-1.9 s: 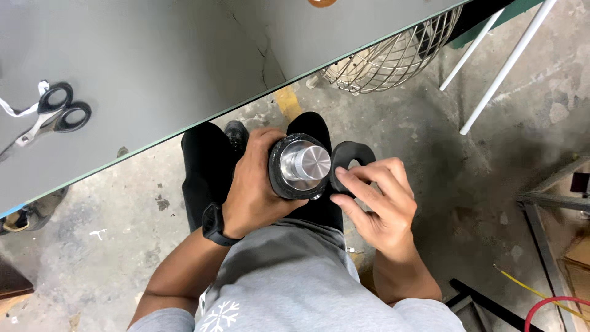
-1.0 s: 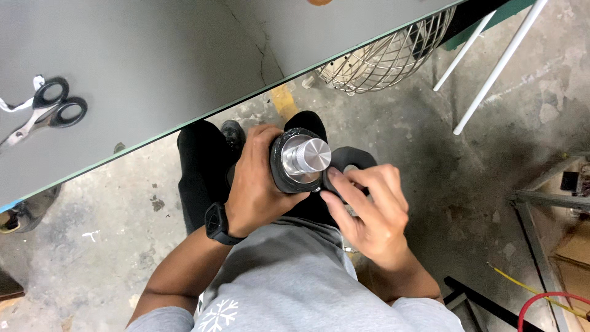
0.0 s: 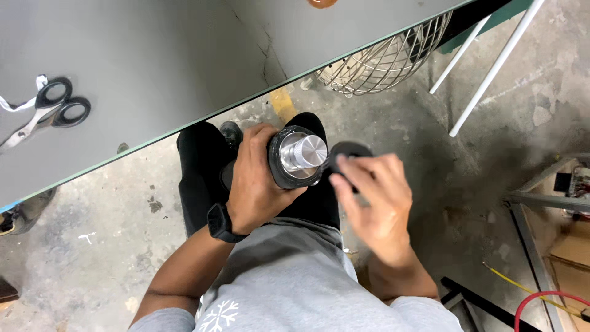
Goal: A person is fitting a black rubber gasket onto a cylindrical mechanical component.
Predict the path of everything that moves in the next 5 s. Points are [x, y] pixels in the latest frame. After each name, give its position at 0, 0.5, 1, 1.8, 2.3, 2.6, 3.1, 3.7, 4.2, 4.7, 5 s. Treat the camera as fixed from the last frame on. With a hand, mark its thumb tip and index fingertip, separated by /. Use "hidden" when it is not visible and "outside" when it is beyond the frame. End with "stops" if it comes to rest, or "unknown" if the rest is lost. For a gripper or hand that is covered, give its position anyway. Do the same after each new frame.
black-sleeved metal cylinder: [296, 159] [275, 147] [284, 153] [298, 161] [295, 159] [287, 158] [275, 160] [287, 166] [292, 166] stops
black rubber ring gasket: [350, 160] [357, 148] [352, 156] [346, 164] [343, 157] [350, 160] [345, 156] [329, 175] [336, 171] stops
left hand: [305, 176]/[279, 129] [299, 172]/[263, 113] [303, 179]/[275, 121] [314, 181]/[286, 134] [315, 178]/[283, 133] [309, 179]/[270, 128] [297, 184]/[248, 124] [300, 190]/[272, 133] [304, 186]/[276, 136] stops
right hand: [334, 175]/[337, 161] [389, 147]/[375, 133] [364, 168]/[365, 145] [325, 180]/[327, 166] [330, 172]/[327, 162] [363, 169]/[360, 149] [378, 166]/[361, 141] [328, 187]/[331, 166] [323, 182]/[323, 168] [317, 188]/[316, 178] [321, 182]/[318, 173]

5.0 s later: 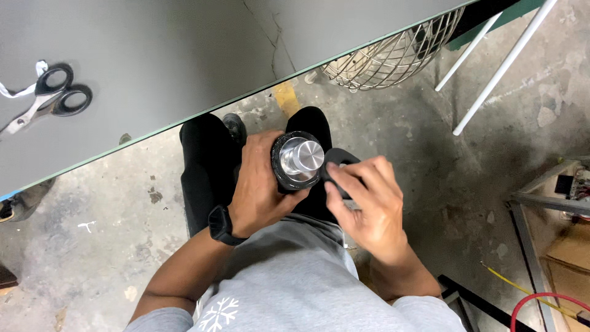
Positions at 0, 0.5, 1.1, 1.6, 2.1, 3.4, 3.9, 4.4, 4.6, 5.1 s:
black-sleeved metal cylinder: [298, 161] [297, 160] [294, 160] [268, 159] [269, 150] [292, 170] [287, 168] [288, 170] [288, 173] [288, 176]
black rubber ring gasket: [342, 169] [346, 173] [353, 161] [354, 159] [353, 143] [341, 177] [338, 179] [340, 179] [346, 170] [340, 180]
left hand: [309, 183]/[284, 132] [309, 182]/[283, 130] [306, 183]/[280, 131] [295, 188]/[254, 126] [290, 180]/[257, 118] [304, 195]/[283, 139] [299, 192]/[277, 137] [298, 197]/[279, 140] [300, 199]/[280, 141] [301, 202]/[282, 144]
right hand: [328, 180]/[326, 170] [332, 187]/[330, 176] [342, 172]/[341, 160] [387, 146]/[373, 138] [382, 156]/[371, 129] [337, 204]/[331, 183] [346, 203]/[330, 180] [340, 208]/[328, 185] [349, 196]/[335, 173] [343, 207]/[327, 182]

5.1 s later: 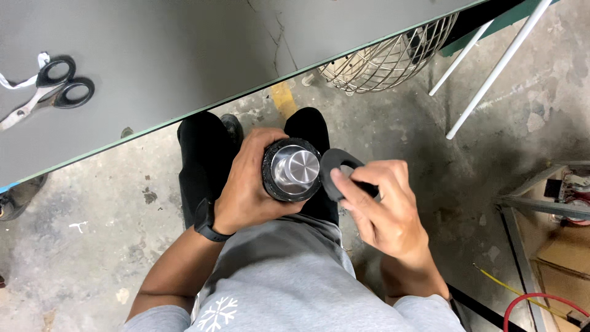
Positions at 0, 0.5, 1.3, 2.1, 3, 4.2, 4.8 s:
black-sleeved metal cylinder: [291, 170] [281, 174] [265, 158] [289, 160] [292, 168] [285, 165] [285, 161]
black rubber ring gasket: [344, 172] [373, 133] [351, 151] [342, 192] [348, 186] [332, 198] [339, 191]
left hand: [304, 196]/[287, 138] [294, 207]/[279, 137] [276, 194]/[262, 125] [301, 194]/[287, 124] [304, 200]/[289, 133] [300, 196]/[276, 134] [301, 189]/[273, 132]
right hand: [346, 199]/[331, 175] [385, 158]/[382, 126] [388, 144]/[367, 129] [349, 226]/[336, 204] [340, 219]/[330, 186] [333, 235]/[323, 201] [338, 226]/[332, 193]

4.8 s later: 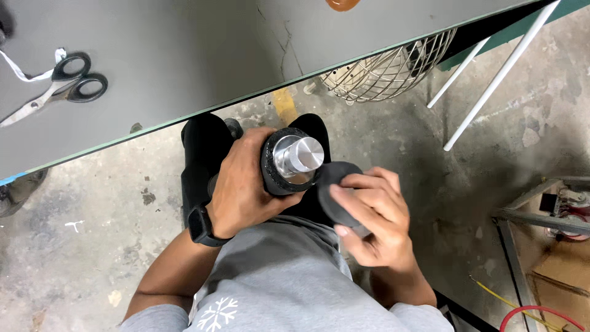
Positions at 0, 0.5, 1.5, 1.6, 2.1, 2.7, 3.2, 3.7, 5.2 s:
black-sleeved metal cylinder: [289, 161] [271, 157] [292, 158] [292, 159] [296, 162] [294, 160] [294, 160] [294, 161] [277, 159]
black rubber ring gasket: [341, 192] [373, 170] [367, 151] [364, 155] [353, 181] [348, 174] [359, 164] [346, 166] [356, 167]
left hand: [303, 189]/[279, 134] [290, 187]/[256, 124] [299, 193]/[286, 123] [299, 194]/[287, 125] [302, 194]/[285, 131] [300, 188]/[277, 133] [301, 187]/[277, 131] [302, 190]/[279, 133] [284, 192]/[269, 119]
right hand: [339, 225]/[334, 193] [414, 170]/[383, 173] [389, 179]/[379, 154] [390, 177]/[378, 148] [341, 203]/[356, 168] [330, 188]/[342, 165] [338, 182]/[347, 162] [325, 187]/[330, 169] [383, 193]/[372, 145]

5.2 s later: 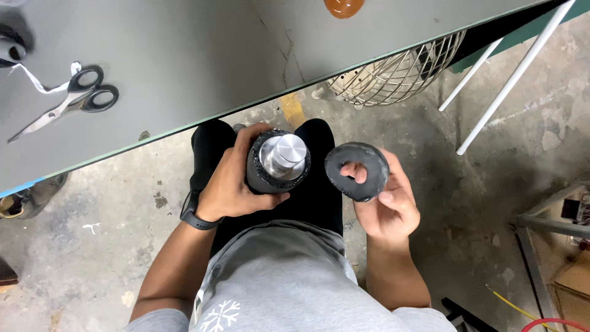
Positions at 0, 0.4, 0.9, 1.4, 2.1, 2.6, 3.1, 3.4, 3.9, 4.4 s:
black-sleeved metal cylinder: [277, 162] [283, 167] [284, 173] [282, 172] [284, 169] [283, 167] [279, 172] [287, 177] stops
black rubber ring gasket: [357, 171] [339, 206] [332, 214] [330, 204] [306, 228] [353, 239] [368, 165] [330, 181] [321, 180] [314, 181]
left hand: [284, 196]/[270, 123] [289, 206]/[281, 133] [292, 211]/[280, 134] [291, 207]/[268, 133] [296, 201]/[264, 133] [291, 197]/[262, 132] [284, 207]/[268, 135] [296, 209]/[286, 141] [300, 215]/[294, 140] [298, 215]/[292, 140]
right hand: [384, 197]/[372, 148] [362, 248]/[354, 226] [355, 256]/[342, 232] [346, 242]/[336, 219] [324, 272]/[314, 244] [392, 270]/[374, 243] [403, 175]/[384, 161] [356, 199]/[340, 191] [331, 184]/[320, 180] [326, 185]/[318, 180]

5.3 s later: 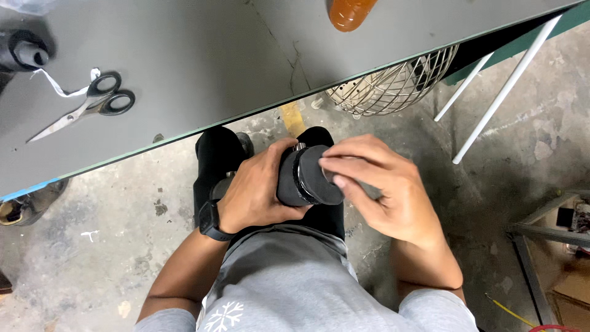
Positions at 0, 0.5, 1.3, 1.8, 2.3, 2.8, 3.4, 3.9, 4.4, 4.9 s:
black-sleeved metal cylinder: [290, 180] [263, 172] [258, 170] [252, 168] [235, 175] [219, 170] [230, 175] [225, 174] [222, 182] [226, 173]
black rubber ring gasket: [320, 174] [295, 155] [288, 154] [277, 148] [240, 161] [218, 163] [228, 172] stops
left hand: [309, 209]/[297, 139] [292, 200]/[267, 123] [284, 196]/[255, 120] [280, 190]/[244, 115] [248, 206]/[207, 119] [238, 201]/[185, 118] [242, 211]/[183, 136] [202, 201]/[217, 166] [209, 192]/[223, 172] [205, 189]/[219, 170]
right hand: [336, 174]/[323, 166] [332, 196]/[314, 174] [289, 181]/[292, 168] [286, 181]/[282, 163] [414, 186]/[362, 108] [358, 125]/[356, 142] [277, 204]/[232, 158] [233, 174]/[227, 165] [234, 175]/[229, 167] [229, 182]/[225, 164]

